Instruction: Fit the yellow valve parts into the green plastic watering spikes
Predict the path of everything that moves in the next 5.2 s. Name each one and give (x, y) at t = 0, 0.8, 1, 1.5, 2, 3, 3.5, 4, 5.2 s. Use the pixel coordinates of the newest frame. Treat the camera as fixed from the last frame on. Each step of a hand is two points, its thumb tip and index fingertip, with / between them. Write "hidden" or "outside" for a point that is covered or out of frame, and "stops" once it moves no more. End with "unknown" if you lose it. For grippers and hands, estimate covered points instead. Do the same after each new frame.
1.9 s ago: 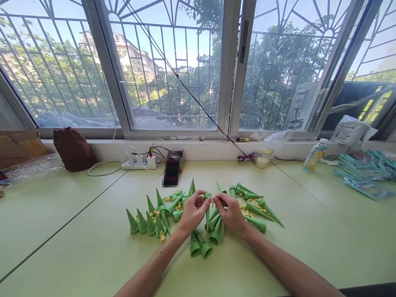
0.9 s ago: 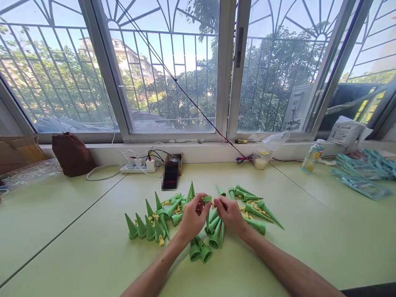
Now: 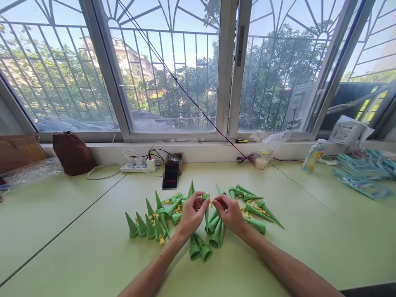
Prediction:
small yellow valve: (211, 204) (210, 203) (212, 204) (212, 204) (212, 205) (213, 200) (216, 196) (212, 200) hidden
left hand: (211, 200)/(207, 198) (212, 200)/(208, 198) (212, 202)/(209, 199) (212, 202)/(209, 199) (213, 204)/(209, 199) (210, 200)/(205, 206) (209, 199)/(209, 199) (209, 201)/(206, 211) (206, 209)/(206, 211)
right hand: (213, 201)/(214, 207) (212, 202)/(212, 206) (213, 201)/(215, 210) (213, 201)/(218, 212) (213, 201)/(221, 213) (211, 207)/(212, 193) (213, 203)/(216, 191) (217, 200)/(217, 197) (220, 196)/(219, 195)

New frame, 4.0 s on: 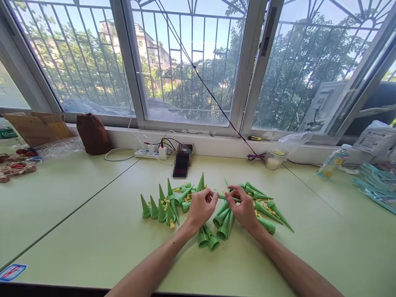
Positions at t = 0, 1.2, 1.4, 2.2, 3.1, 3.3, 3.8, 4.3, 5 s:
green plastic watering spike: (222, 196) (216, 195) (214, 194) (216, 187) stops
left hand: (218, 193)/(214, 202) (214, 201)/(214, 203) (212, 198)/(211, 201) (205, 180)/(204, 190) (210, 189)/(213, 200) (215, 191)/(217, 200) (217, 193)/(217, 204) stops
right hand: (226, 194)/(227, 190) (230, 190)/(229, 189) (230, 192)/(228, 191) (231, 191)/(228, 192) (218, 196)/(213, 193) (217, 197)/(211, 193) (218, 195)/(214, 194) (218, 195)/(218, 202) (230, 188)/(228, 189)

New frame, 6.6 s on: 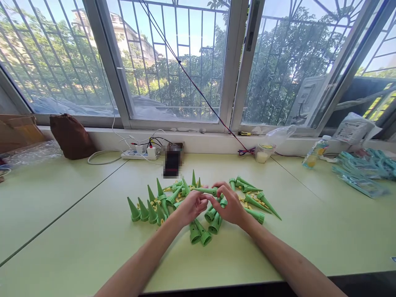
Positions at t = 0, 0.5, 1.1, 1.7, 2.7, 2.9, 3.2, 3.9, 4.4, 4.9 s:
green plastic watering spike: (209, 191) (209, 200) (209, 201) (211, 203) (209, 201) (209, 201) (210, 201) (211, 202) (213, 198) (213, 198)
small yellow valve: hidden hidden hidden hidden hidden hidden (237, 198) (232, 184) (219, 187) (217, 189)
right hand: (213, 198)/(219, 200) (215, 200)/(213, 201) (223, 186)/(219, 187) (223, 185)/(220, 187) (241, 189)/(240, 192) (241, 195)/(238, 195) (240, 196)/(238, 196) (234, 182)/(229, 183) (223, 184)/(217, 185) (219, 187)/(217, 186)

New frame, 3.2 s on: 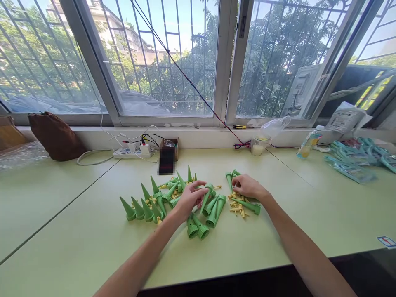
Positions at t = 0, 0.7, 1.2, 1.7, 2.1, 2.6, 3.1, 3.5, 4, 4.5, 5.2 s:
green plastic watering spike: (206, 196) (207, 197) (209, 194) (208, 193) (207, 193) (205, 193) (204, 194) (221, 211) (268, 222) (250, 217) (247, 221)
small yellow valve: (233, 191) (227, 178) (215, 182) (213, 184) (211, 187) (209, 188) hidden hidden hidden (220, 167) (214, 168)
green plastic watering spike: (264, 195) (264, 195) (264, 195) (264, 195) (264, 195) (264, 195) (264, 195) (264, 196) hidden hidden (245, 197)
green plastic watering spike: (250, 206) (250, 206) (250, 206) (250, 206) (250, 206) (250, 206) (250, 206) (250, 206) (249, 203) (234, 202) hidden
green plastic watering spike: (241, 175) (241, 175) (241, 175) (241, 175) (241, 175) (241, 175) (241, 175) (239, 173) (230, 176) (216, 182) (217, 184)
green plastic watering spike: (247, 181) (247, 181) (247, 181) (247, 181) (247, 181) (247, 181) (247, 181) (243, 180) (233, 183) (221, 187) (222, 189)
green plastic watering spike: (229, 180) (229, 180) (229, 180) (229, 180) (229, 180) (229, 180) (229, 180) (229, 180) (222, 182) (211, 190) (212, 193)
left hand: (210, 189)/(208, 186) (212, 190)/(208, 186) (213, 187)/(207, 183) (213, 187)/(207, 184) (210, 185)/(203, 184) (208, 184)/(201, 184) (210, 186)/(202, 184) (228, 211)/(225, 206) (269, 232)/(274, 224) (252, 225)/(256, 219) (250, 229)/(255, 221)
right hand: (236, 189)/(234, 189) (230, 176)/(225, 178) (218, 179)/(213, 180) (215, 182)/(212, 181) (213, 184)/(211, 182) (209, 191)/(209, 186) (249, 172)/(245, 170) (243, 173)/(239, 173) (234, 171)/(230, 177) (222, 174)/(219, 182) (215, 170)/(213, 173)

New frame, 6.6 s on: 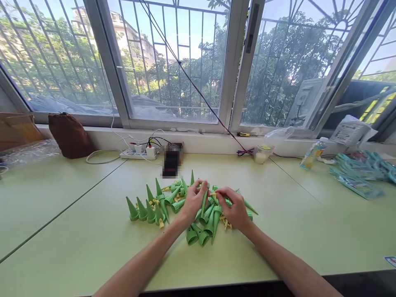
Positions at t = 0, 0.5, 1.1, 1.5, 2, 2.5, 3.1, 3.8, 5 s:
green plastic watering spike: (204, 198) (208, 199) (211, 198) (211, 196) (212, 198) (212, 198) (212, 196) (213, 194) (215, 194)
left hand: (208, 182)/(207, 188) (213, 185)/(211, 191) (213, 193)/(215, 191) (213, 190)/(212, 186) (214, 192)/(212, 194) (214, 193)/(214, 193) (214, 190)/(211, 192) (219, 197)/(215, 194) (221, 203)/(218, 194)
right hand: (218, 195)/(215, 196) (218, 194)/(215, 193) (218, 193)/(217, 196) (218, 190)/(219, 195) (217, 193)/(219, 203) (216, 193)/(220, 203) (216, 193)/(220, 204) (215, 198)/(218, 190) (214, 202)/(224, 203)

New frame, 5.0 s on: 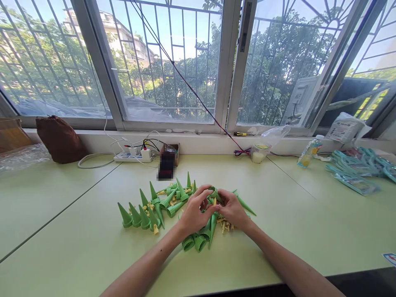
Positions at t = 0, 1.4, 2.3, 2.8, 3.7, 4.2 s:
right hand: (211, 205)/(221, 205) (212, 202)/(211, 203) (211, 203)/(214, 203) (210, 205)/(213, 204) (211, 206)/(219, 206) (215, 203)/(213, 205)

